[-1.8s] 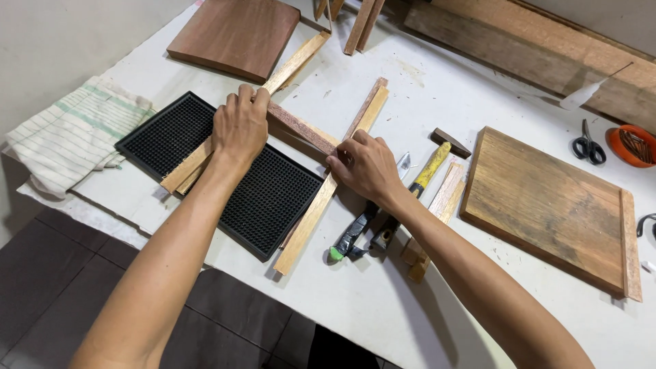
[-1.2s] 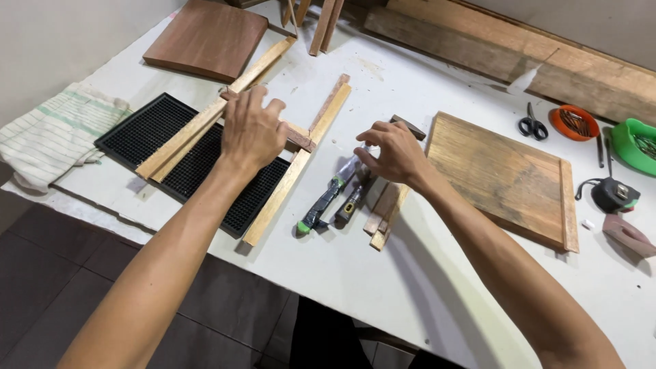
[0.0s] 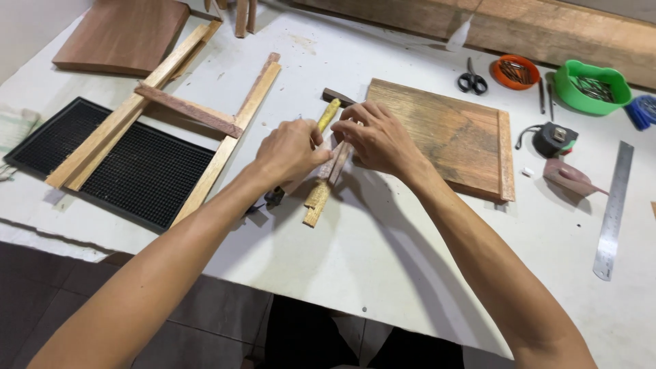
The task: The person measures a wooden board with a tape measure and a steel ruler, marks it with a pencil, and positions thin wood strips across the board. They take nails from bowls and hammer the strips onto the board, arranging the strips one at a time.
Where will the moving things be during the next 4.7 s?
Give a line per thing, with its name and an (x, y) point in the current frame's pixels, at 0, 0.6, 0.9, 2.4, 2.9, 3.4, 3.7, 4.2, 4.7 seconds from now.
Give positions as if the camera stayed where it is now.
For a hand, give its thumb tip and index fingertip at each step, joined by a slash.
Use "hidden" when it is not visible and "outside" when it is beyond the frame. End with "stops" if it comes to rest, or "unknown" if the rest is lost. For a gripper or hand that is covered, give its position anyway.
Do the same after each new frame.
pale pinkish wood strip: (339, 160) (423, 123) (432, 117) (430, 120) (421, 117) (412, 115) (418, 120) (427, 109) (426, 113)
light tan wood strip: (505, 155) (505, 155) (505, 155) (511, 147) (433, 120) (393, 139) (396, 159) (415, 162) (421, 160)
left hand: (328, 157)/(318, 149) (397, 123)/(398, 125) (409, 116)/(410, 118) (488, 134)/(486, 125) (434, 97)/(427, 87) (400, 116)/(390, 102) (409, 141)/(398, 122) (425, 144)/(414, 142) (434, 140)/(420, 141)
right hand: (343, 137)/(335, 128) (438, 137)/(440, 132) (448, 130)/(448, 127) (512, 142)/(517, 136) (433, 118)/(432, 113) (428, 132)/(430, 127) (430, 129)/(436, 119) (440, 118)/(443, 110) (436, 118)/(435, 106)

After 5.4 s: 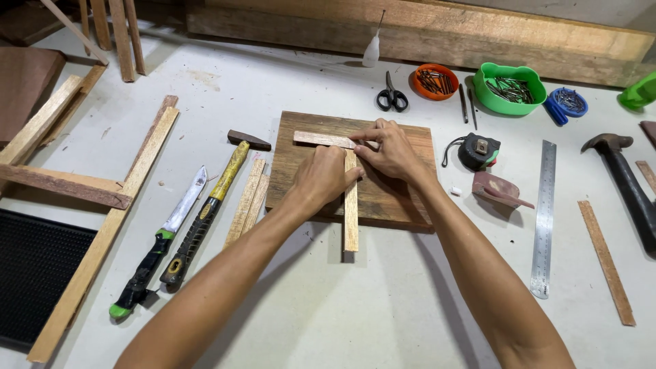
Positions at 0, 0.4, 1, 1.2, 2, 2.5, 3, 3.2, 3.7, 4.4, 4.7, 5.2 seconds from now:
pale pinkish wood strip: (347, 142) (354, 142) (357, 143) (359, 143) (361, 147) (370, 133) stops
light tan wood strip: (351, 199) (351, 198) (356, 199) (357, 199) (359, 186) stops
left hand: (358, 175)/(340, 174) (348, 147)/(347, 129) (353, 149)/(353, 140) (353, 148)/(353, 140) (351, 145)/(353, 126) (463, 180)/(473, 158) (544, 156)/(546, 149) (566, 131)/(571, 120) (577, 69)/(569, 75) (569, 78)/(564, 83) (582, 73)/(587, 67) (598, 88)/(592, 87)
right hand: (353, 150)/(350, 138) (358, 151)/(366, 140) (349, 172)/(362, 168) (350, 172)/(365, 165) (401, 171)/(407, 151) (515, 200)/(526, 177) (622, 181)/(633, 168) (630, 144)/(638, 134) (604, 92)/(605, 90) (579, 89)/(579, 88) (606, 79)/(608, 77) (617, 86)/(626, 81)

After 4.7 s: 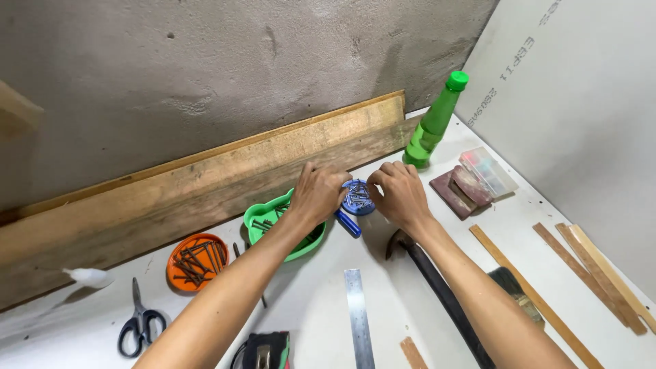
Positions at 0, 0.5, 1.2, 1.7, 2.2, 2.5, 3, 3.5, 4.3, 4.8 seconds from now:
small nail: hidden (340, 270) outside outside outside outside outside outside outside outside
left hand: (348, 191)/(350, 181) (328, 294)/(325, 289) outside outside outside outside outside outside outside outside
right hand: (373, 189)/(373, 186) (345, 287)/(350, 280) outside outside outside outside outside outside outside outside

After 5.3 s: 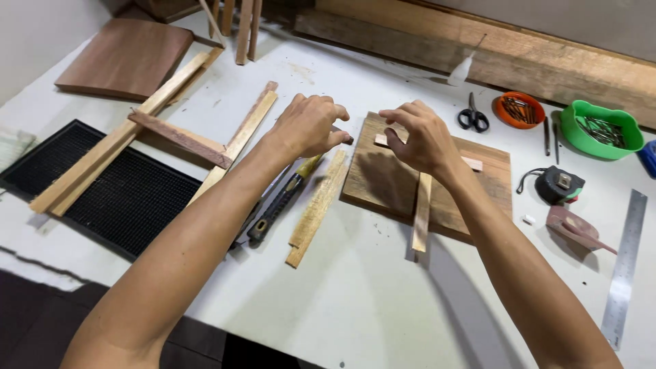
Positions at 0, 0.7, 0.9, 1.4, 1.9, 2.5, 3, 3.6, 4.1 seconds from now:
small yellow-handled hammer: (294, 184) (280, 176) (283, 172) (340, 147) (384, 138) (392, 137) (398, 133) (400, 140) (401, 134)
left hand: (346, 139)/(344, 123) (305, 168)/(289, 158) (298, 157)/(290, 156) (344, 147)/(343, 144) (386, 145)/(389, 137) (396, 141)/(395, 142) (400, 140)/(425, 116) (410, 153)/(427, 126) (406, 146)/(431, 116)
right hand: (389, 131)/(381, 117) (327, 133)/(322, 123) (327, 127)/(322, 119) (396, 127)/(395, 122) (450, 142)/(453, 128) (425, 150)/(427, 147) stops

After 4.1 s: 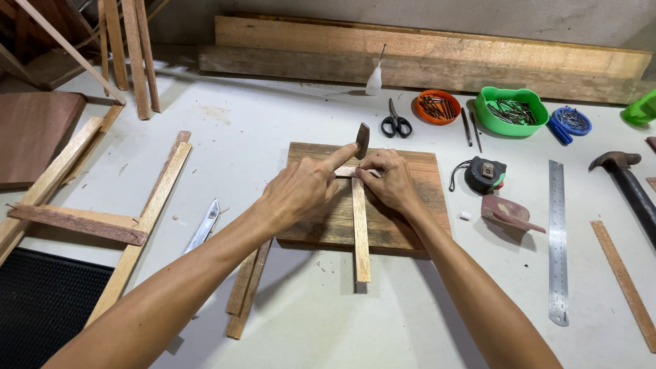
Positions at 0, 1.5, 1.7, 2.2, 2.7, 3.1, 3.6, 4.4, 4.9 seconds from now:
pale pinkish wood strip: (350, 171) (350, 171) (350, 171) (350, 171) (350, 171) (350, 171) (350, 171) (361, 169) (359, 161)
small yellow-handled hammer: (324, 171) (325, 179) (330, 161) (331, 178) (300, 178) (221, 214) (224, 245) stops
left hand: (332, 181)/(351, 145) (337, 187)/(351, 153) (339, 171)/(355, 129) (350, 185)/(358, 148) (305, 176)/(310, 176) (238, 197)/(230, 188) (246, 219)/(232, 216) (356, 172)/(354, 164) (351, 164)/(352, 158)
right hand: (359, 173)/(360, 173) (363, 175)/(365, 172) (365, 175)/(363, 170) (365, 177)/(364, 171) (361, 176)/(359, 157) (279, 188)/(275, 149) (264, 223)/(263, 201) (369, 173)/(367, 163) (371, 171)/(371, 155)

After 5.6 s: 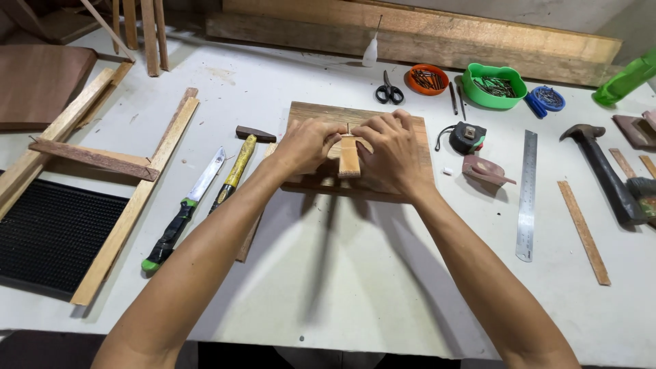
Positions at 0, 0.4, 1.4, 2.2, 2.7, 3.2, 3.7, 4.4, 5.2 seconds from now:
pale pinkish wood strip: (347, 135) (344, 131) (355, 130) (358, 113) (358, 109) (354, 116) stops
light tan wood strip: (350, 158) (332, 195) (341, 157) (353, 155) (358, 148) (349, 150) stops
yellowish wood strip: (268, 170) (268, 170) (268, 170) (268, 170) (268, 170) (268, 170) (268, 170) (261, 205) (329, 147)
small nail: (347, 128) hidden hidden hidden (358, 111) stops
left hand: (342, 136)/(347, 133) (331, 143)/(322, 148) (353, 161)/(347, 139) (364, 166)/(341, 167) (363, 156)/(350, 160) (326, 150)/(317, 130) (252, 208)/(250, 192) (259, 185)/(264, 183) (331, 144)/(320, 132)
right hand: (357, 143)/(355, 133) (352, 139)/(357, 132) (364, 149)/(359, 128) (369, 119)/(362, 108) (363, 132)/(366, 122) (351, 138)/(354, 128) (263, 185)/(255, 181) (270, 170)/(263, 162) (344, 160)/(340, 140)

